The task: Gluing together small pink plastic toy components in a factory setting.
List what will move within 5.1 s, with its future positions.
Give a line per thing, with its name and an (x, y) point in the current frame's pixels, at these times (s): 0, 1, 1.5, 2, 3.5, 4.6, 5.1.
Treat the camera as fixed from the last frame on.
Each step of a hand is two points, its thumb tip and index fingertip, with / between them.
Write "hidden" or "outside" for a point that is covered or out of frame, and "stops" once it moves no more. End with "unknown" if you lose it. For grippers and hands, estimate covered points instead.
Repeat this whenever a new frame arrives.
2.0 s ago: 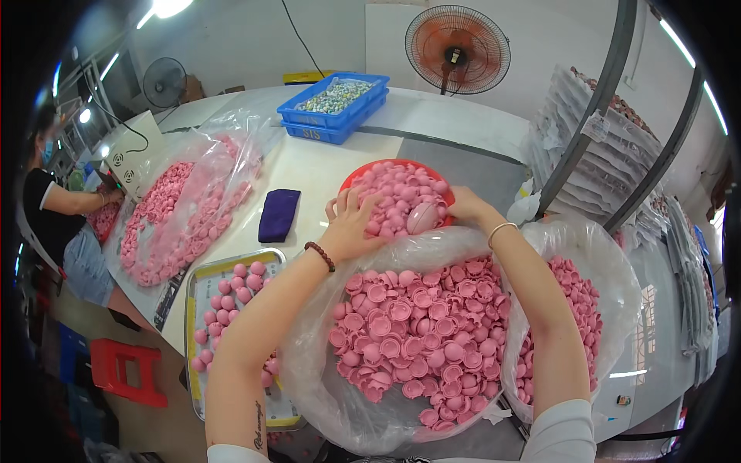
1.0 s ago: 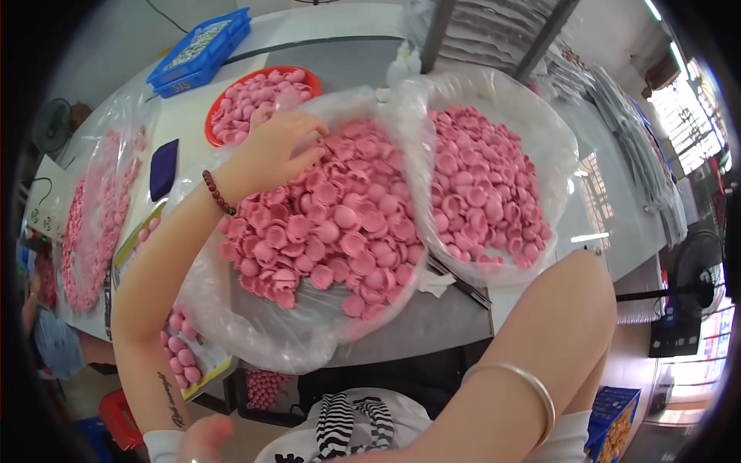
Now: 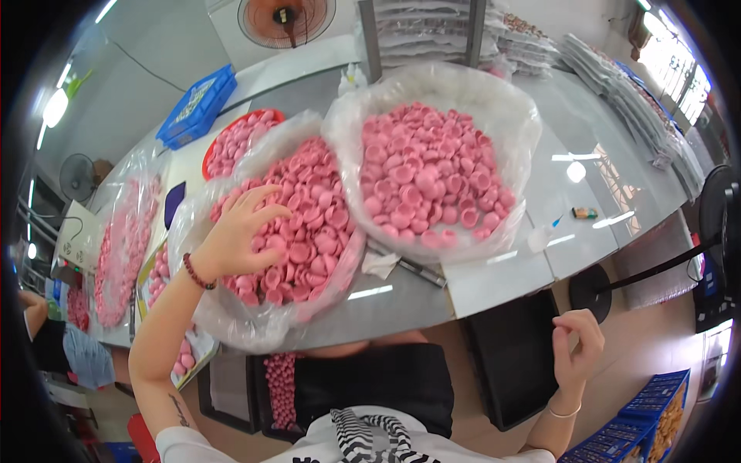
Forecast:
white glue bottle with blue tip: (540, 237) (540, 237) (551, 253) (528, 317) (419, 285) (494, 284) (536, 220)
pink rimmed half shell: hidden hidden hidden (250, 239) (387, 297) (384, 299) (374, 301)
left hand: (279, 249)/(287, 218) (478, 184)/(478, 153) (289, 236)/(289, 209) (254, 245)/(254, 224) (379, 318)/(383, 280) (381, 319)/(380, 284) (355, 311)/(375, 281)
right hand: (559, 328)/(561, 322) (541, 275)/(565, 260) (542, 253)/(546, 247) (525, 317)/(528, 300) (429, 330)/(422, 288) (491, 310)/(515, 268) (558, 238)/(583, 226)

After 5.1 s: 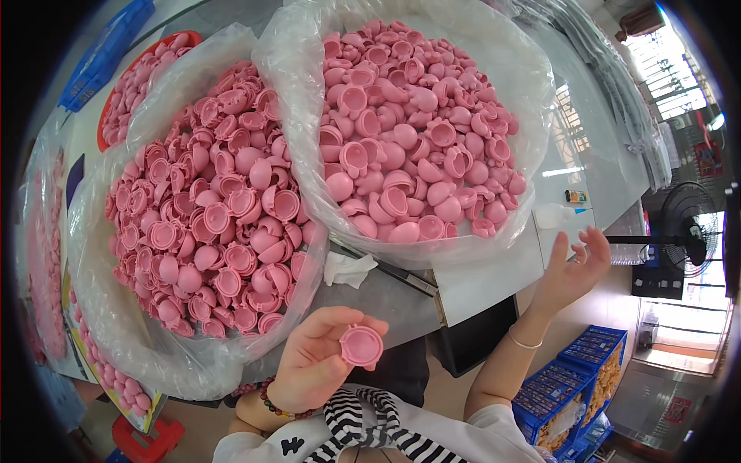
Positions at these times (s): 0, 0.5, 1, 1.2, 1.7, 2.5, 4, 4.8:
white glue bottle with blue tip: (553, 215) (553, 215) (553, 215) (553, 215) (553, 215) (553, 215) (529, 298) (521, 316)
pink rimmed half shell: (361, 346) (369, 340) (392, 349) (391, 349) (386, 339) (370, 364) hidden hidden
pink domed half shell: hidden (479, 277) (433, 349) (405, 348) (393, 344) (375, 373) hidden hidden
pink rimmed half shell: hidden hidden hidden hidden hidden hidden (170, 317) (153, 333)
left hand: (339, 366)/(355, 311) (347, 356)/(367, 303) (390, 374)/(391, 332) (391, 363)/(392, 327) (398, 367)/(389, 317) (348, 390)/(393, 346) (180, 328)/(166, 311) (148, 333)/(136, 302)
right hand: (564, 234)/(595, 230) (482, 280)/(493, 258) (426, 351)/(435, 332) (399, 351)/(407, 330) (399, 350)/(399, 341) (577, 256)/(596, 248) (527, 304)/(529, 273) (519, 319)/(518, 288)

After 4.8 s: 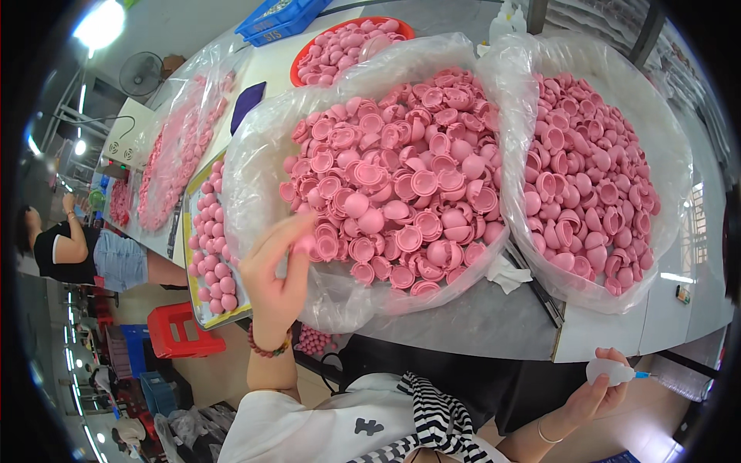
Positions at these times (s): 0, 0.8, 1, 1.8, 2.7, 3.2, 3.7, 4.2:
white glue bottle with blue tip: (610, 373) (600, 376) (591, 373) (592, 368) (655, 302) stops
pink rimmed half shell: (304, 245) (513, 351) (513, 349) (511, 353) (505, 363) (495, 349) (490, 337) (498, 348)
pink domed half shell: hidden hidden hidden hidden hidden (612, 282) (526, 349) (506, 350)
left hand: (298, 243)/(304, 213) (497, 371)/(526, 324) (496, 372)/(523, 327) (496, 377)/(522, 338) (489, 371)/(516, 342) (469, 370)/(505, 329) (478, 358)/(496, 315) (495, 371)/(515, 329)
right hand: (605, 378)/(614, 352) (560, 439)/(579, 377) (539, 445)/(558, 377) (552, 437)/(567, 367) (659, 318)/(681, 324) (598, 291)/(616, 274) (515, 356)/(536, 329) (501, 358)/(515, 343)

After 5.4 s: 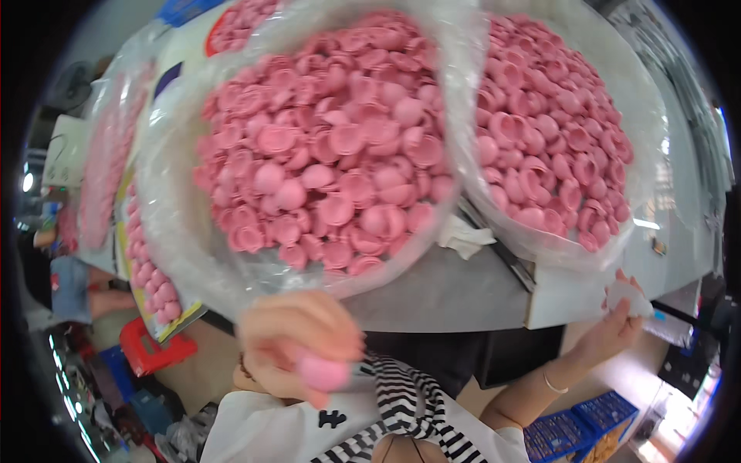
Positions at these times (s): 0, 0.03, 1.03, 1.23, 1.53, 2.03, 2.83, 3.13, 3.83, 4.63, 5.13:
white glue bottle with blue tip: (629, 300) (625, 304) (550, 354) (570, 363) (547, 370) (549, 366) (591, 352) (639, 269) stops
pink rimmed half shell: (323, 370) (272, 353) hidden hidden hidden hidden hidden hidden hidden hidden hidden
pink domed half shell: (326, 375) (276, 356) hidden hidden hidden hidden hidden hidden hidden hidden hidden
pink rimmed half shell: hidden hidden (423, 325) (459, 319) (469, 319) (471, 322) (465, 314) (465, 333) (465, 321) (471, 325) (464, 323)
pink domed half shell: hidden hidden hidden hidden hidden hidden hidden hidden (578, 213) (482, 325) (470, 326)
left hand: (330, 387)/(331, 333) (287, 365)/(266, 313) (415, 352)/(428, 298) (446, 347)/(472, 312) (455, 346)/(469, 288) (458, 351)/(468, 296) (446, 338)/(464, 296) (444, 342)/(469, 302) (445, 346)/(468, 291) (459, 342)/(475, 306) (467, 348)/(480, 296)
right hand: (628, 295)/(634, 279) (624, 301)/(630, 285) (553, 380)/(571, 308) (535, 412)/(559, 346) (514, 433)/(528, 351) (516, 423)/(531, 344) (584, 372)/(612, 333) (633, 271)/(650, 267) (568, 231)/(583, 211) (474, 335)/(494, 309) (473, 342)/(481, 331)

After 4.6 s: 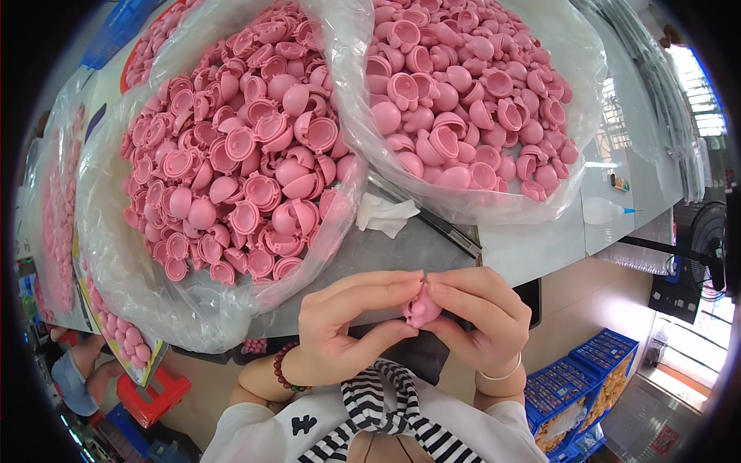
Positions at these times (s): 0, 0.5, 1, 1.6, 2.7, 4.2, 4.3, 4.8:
white glue bottle with blue tip: (602, 211) (602, 211) (602, 211) (593, 224) (581, 220) (583, 214) (577, 214) (525, 323)
crumpled white tissue: (386, 215) (386, 215) (386, 215) (386, 215) (396, 323) (380, 223) stops
pink rimmed half shell: (415, 308) (406, 307) (365, 320) (375, 331) (373, 338) hidden hidden hidden
pink domed half shell: (427, 306) (413, 309) (369, 328) (378, 336) (376, 342) hidden hidden hidden
left hand: (407, 328)/(412, 287) (416, 334)/(416, 275) (341, 354)/(395, 286) (377, 373)/(390, 314) (387, 366)/(387, 316) (188, 277)/(176, 277) (177, 274)/(168, 277) (389, 357)/(410, 292)
right hand: (423, 317)/(434, 287) (425, 324)/(425, 313) (617, 234)/(638, 237) (586, 213)/(595, 202) (398, 346)/(393, 337) (584, 226)/(594, 209) (576, 223)/(590, 209) (523, 344)/(524, 287)

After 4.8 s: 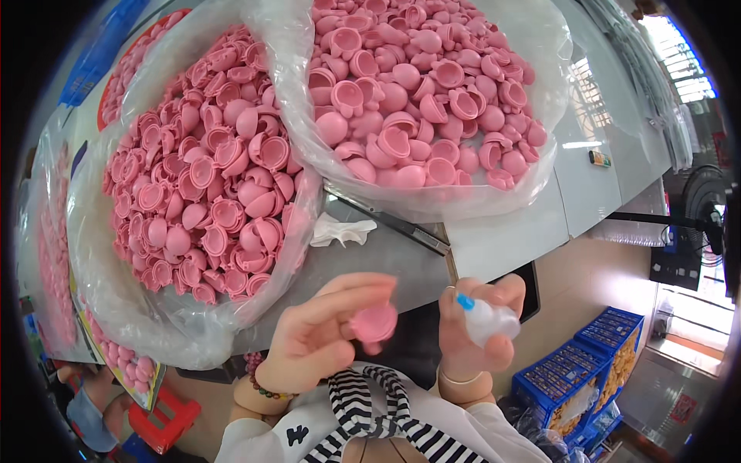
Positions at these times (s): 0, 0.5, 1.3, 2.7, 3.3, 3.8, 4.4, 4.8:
white glue bottle with blue tip: (490, 323) (463, 360) (474, 355) (587, 187) stops
pink rimmed half shell: (374, 323) (379, 315) (381, 322) (365, 322) (354, 303) (377, 312) (370, 342) (345, 330)
pink domed half shell: hidden hidden hidden (496, 154) (393, 278) (389, 308) (375, 346) (348, 336)
left hand: (362, 364)/(377, 298) (365, 343)/(374, 277) (367, 347)/(376, 293) (359, 356)/(358, 302) (353, 335)/(344, 280) (381, 335)/(375, 291) (379, 384)/(381, 327) (327, 356)/(365, 309)
right hand: (500, 342)/(498, 282) (471, 424)/(456, 330) (485, 424)/(472, 317) (497, 180)/(505, 163) (403, 300)/(400, 268) (388, 324)/(390, 299) (554, 270)/(561, 259) (586, 184)/(595, 177)

